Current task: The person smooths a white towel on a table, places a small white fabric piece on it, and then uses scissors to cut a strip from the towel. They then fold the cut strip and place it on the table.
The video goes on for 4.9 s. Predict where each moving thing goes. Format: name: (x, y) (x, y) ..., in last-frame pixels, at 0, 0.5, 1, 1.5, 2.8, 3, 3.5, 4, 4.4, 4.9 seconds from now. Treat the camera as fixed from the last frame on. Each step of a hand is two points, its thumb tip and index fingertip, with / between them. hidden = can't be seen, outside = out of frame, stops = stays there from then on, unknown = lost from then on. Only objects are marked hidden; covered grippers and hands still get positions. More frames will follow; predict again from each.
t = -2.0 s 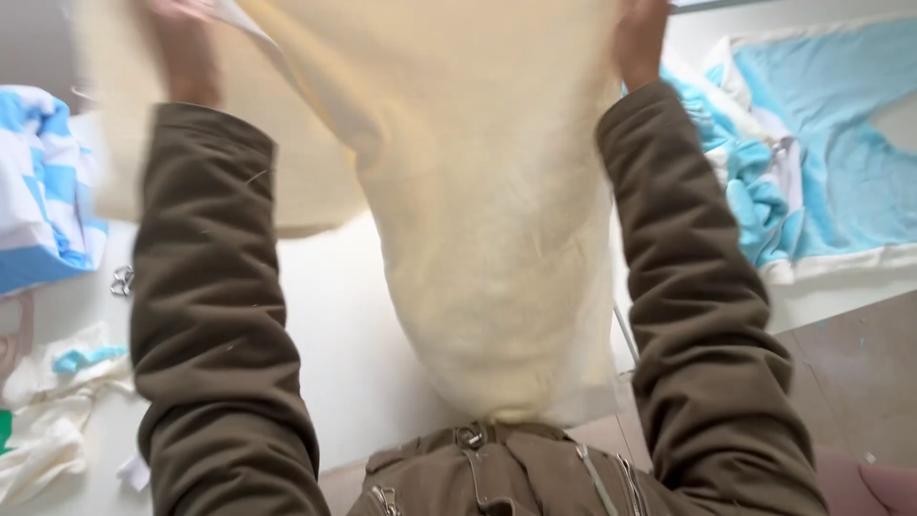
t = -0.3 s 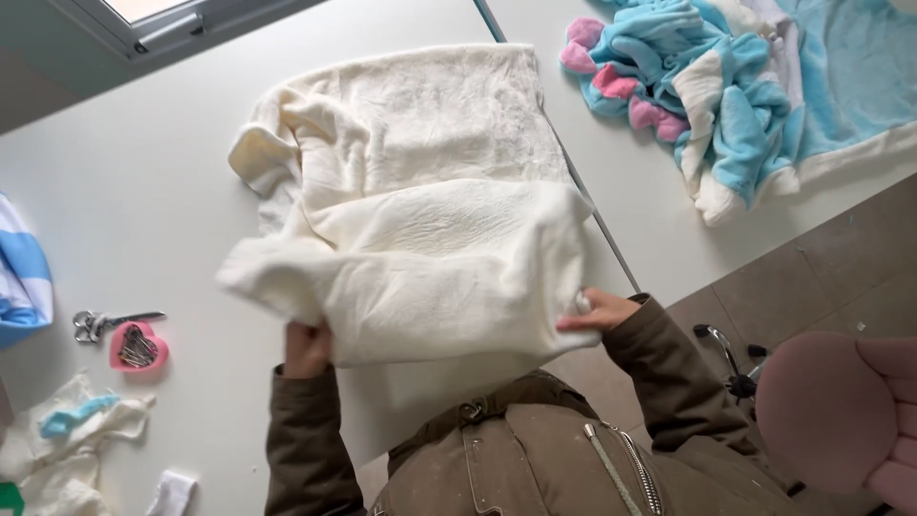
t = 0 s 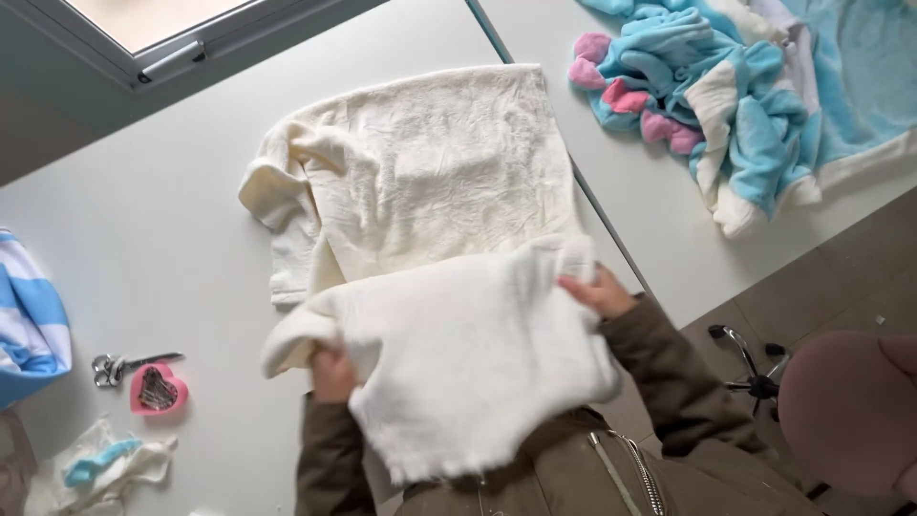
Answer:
large cream-white fleece towel: (444, 258) (399, 149) (425, 192) (416, 222) (423, 195) (426, 182) (414, 179) (450, 166) (458, 163) (423, 186)
left hand: (351, 343)/(347, 323) (355, 241)/(342, 222) (314, 330)/(313, 320) (271, 345)/(265, 345) (562, 285)/(528, 276) (570, 262)/(528, 257) (556, 264)/(524, 258) (536, 237)/(547, 209) (549, 211)/(549, 187) (475, 201)/(474, 175)
right hand: (558, 282)/(551, 274) (479, 208)/(483, 202) (588, 267)/(589, 269) (609, 248)/(610, 248) (554, 380)/(555, 378) (544, 386)/(541, 384) (568, 379)/(562, 384) (539, 356)/(530, 359) (554, 368)/(548, 378) (584, 348)/(585, 339)

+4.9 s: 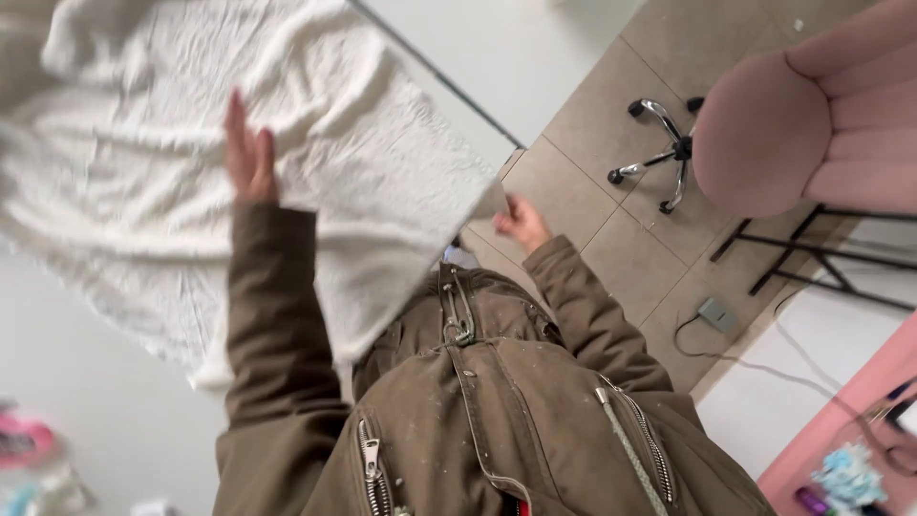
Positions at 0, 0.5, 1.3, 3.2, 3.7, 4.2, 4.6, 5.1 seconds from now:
large cream-white fleece towel: (201, 136) (235, 279) (243, 291) (85, 292) (144, 304) (166, 338) stops
left hand: (262, 132)/(238, 95) (290, 357)/(259, 377) (275, 394)/(272, 386) (78, 392)/(53, 371) (235, 366)/(222, 366) (371, 312)/(335, 288) (403, 368)/(378, 345) (383, 348)/(351, 329)
right hand: (495, 214)/(498, 197) (504, 168)/(514, 165) (506, 165)/(508, 151) outside (443, 107)/(456, 88) (395, 237)/(365, 204) (380, 300)/(333, 287) (415, 351)/(398, 363)

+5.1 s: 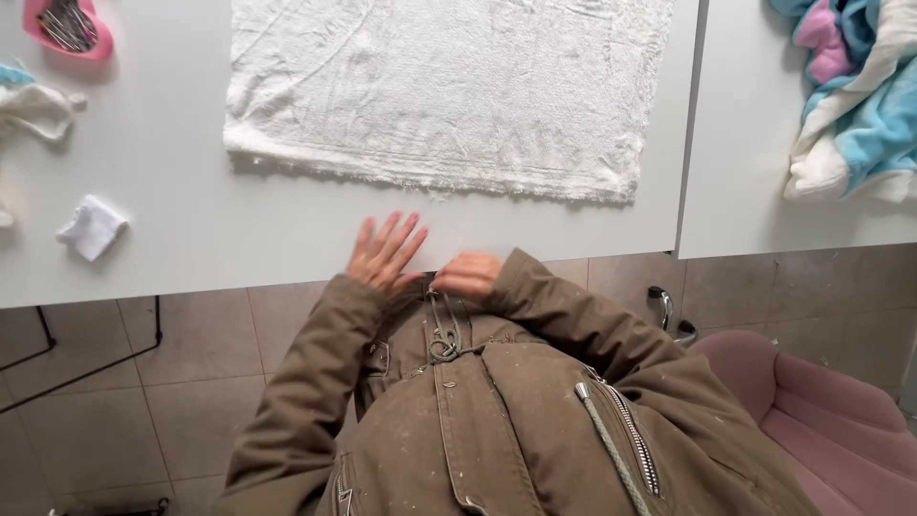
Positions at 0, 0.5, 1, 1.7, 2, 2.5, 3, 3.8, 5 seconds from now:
large cream-white fleece towel: (447, 79) (447, 79) (447, 79) (447, 79) (447, 79) (447, 79) (447, 79) (447, 79) outside
left hand: (415, 268)/(422, 228) (448, 253)/(451, 248) (303, 352)/(301, 344) (309, 289)/(312, 273) (440, 184)/(443, 162) (378, 209)/(377, 207) (355, 221)/(352, 218) (404, 150)/(383, 103) (251, 50)/(242, 59)
right hand: (447, 295)/(428, 291) (481, 219)/(474, 192) (483, 173)/(477, 144) (452, 189)/(455, 191) (544, 309)/(548, 305) (582, 272)/(573, 283) (568, 284)/(566, 295) (587, 156)/(606, 119) (697, 86)/(703, 94)

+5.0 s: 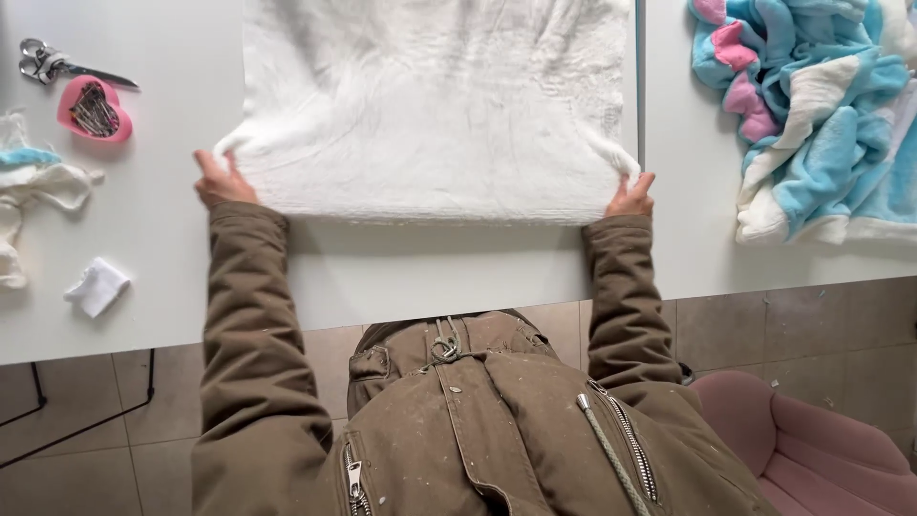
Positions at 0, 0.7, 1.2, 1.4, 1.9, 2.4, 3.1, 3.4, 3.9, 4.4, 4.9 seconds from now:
large cream-white fleece towel: (434, 86) (412, 93) (426, 98) (400, 88) (407, 152) stops
small white fabric cuff piece: (97, 288) (97, 288) (97, 288) (97, 288) outside outside (141, 335) (86, 381) (134, 394) (116, 387) outside
left hand: (223, 151)/(215, 158) (234, 171)/(216, 183) (261, 228)/(254, 210) (249, 250)/(233, 235) (130, 275)/(108, 277) (220, 279)/(213, 276) (249, 287)/(249, 272) (270, 306)/(308, 296) (282, 336)/(300, 345) (273, 305)/(318, 321) (237, 288)/(251, 261)
right hand: (627, 171)/(634, 178) (606, 194)/(620, 197) (538, 262)/(541, 251) (557, 245)/(559, 250) outside (225, 327)/(225, 316) (345, 284)/(337, 284) (359, 276)/(336, 282) (357, 290)/(364, 317) (362, 272)/(343, 234) (274, 279)/(262, 244)

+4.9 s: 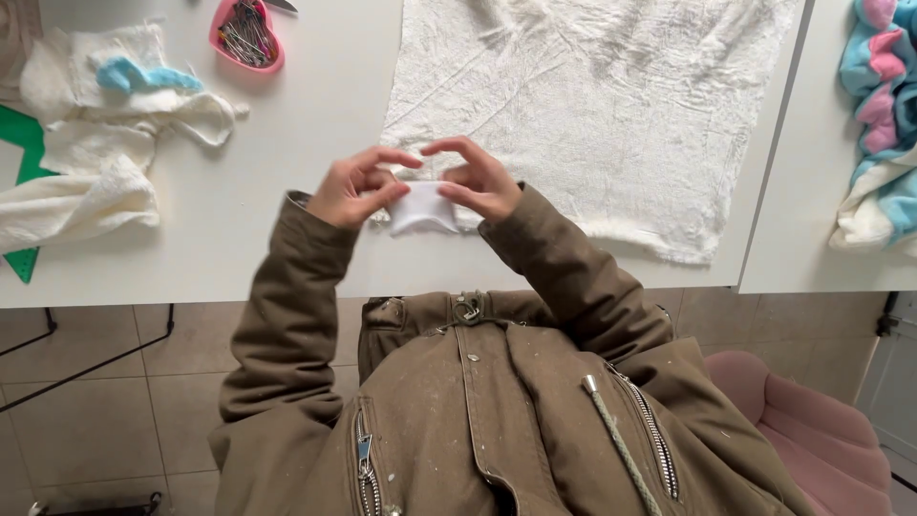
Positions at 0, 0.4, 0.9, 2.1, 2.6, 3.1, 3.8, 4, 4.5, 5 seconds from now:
small white fabric cuff piece: (423, 206) (402, 187) (404, 191) (470, 187) (476, 193) (463, 192) (416, 176) (408, 170) (411, 169) (469, 183)
left hand: (404, 190)/(414, 165) (398, 198)/(391, 173) (401, 204)/(382, 173) (431, 218)/(448, 203) (423, 215)/(442, 208) (431, 205)/(437, 195) (388, 173)/(384, 167) (390, 167)/(375, 163) (391, 172)/(372, 164) (461, 209)/(455, 182)
right hand: (439, 188)/(426, 150) (412, 196)/(407, 160) (428, 216)/(433, 201) (470, 198)/(476, 221) (469, 206)/(477, 231) (454, 195)/(460, 184) (418, 184)/(424, 166) (413, 185)/(415, 160) (422, 183)/(423, 160) (461, 174)/(456, 180)

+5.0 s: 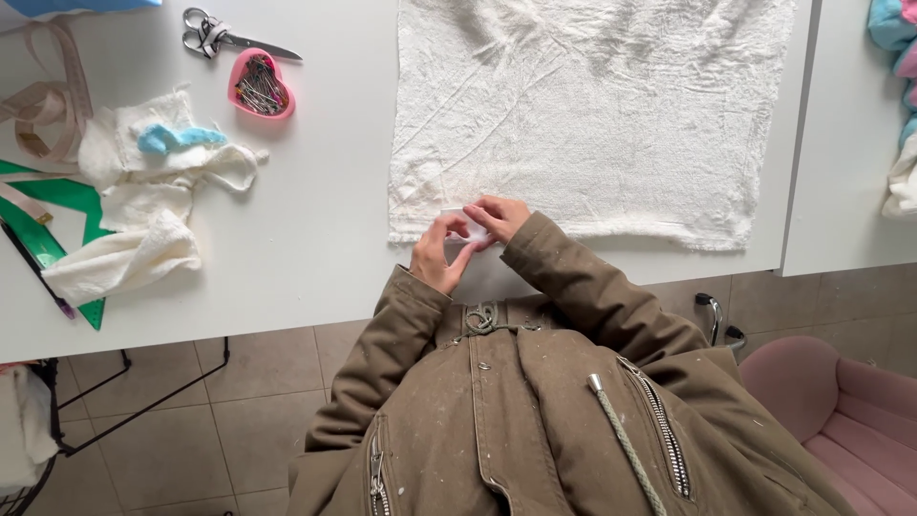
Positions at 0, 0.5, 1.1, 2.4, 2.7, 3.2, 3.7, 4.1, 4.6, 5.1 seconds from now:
small white fabric cuff piece: (470, 229) (472, 230) (469, 231) (467, 230) (468, 231) (455, 232) (457, 242) (453, 243) (447, 235) (447, 236)
left hand: (473, 245)/(462, 222) (454, 243)/(456, 231) (450, 241)/(450, 232) (452, 241)/(449, 212) (454, 242)/(451, 215) (439, 241)/(436, 215) (442, 251)/(441, 225) (438, 251)/(436, 222) (430, 243)/(430, 219) (430, 243)/(430, 219)
right hand: (470, 210)/(467, 214) (487, 226)/(497, 217) (535, 253)/(536, 218) (538, 268)/(530, 246) (532, 252)/(534, 227) outside outside/(784, 509) outside/(776, 505) (611, 309)/(615, 314) (506, 237)/(504, 228)

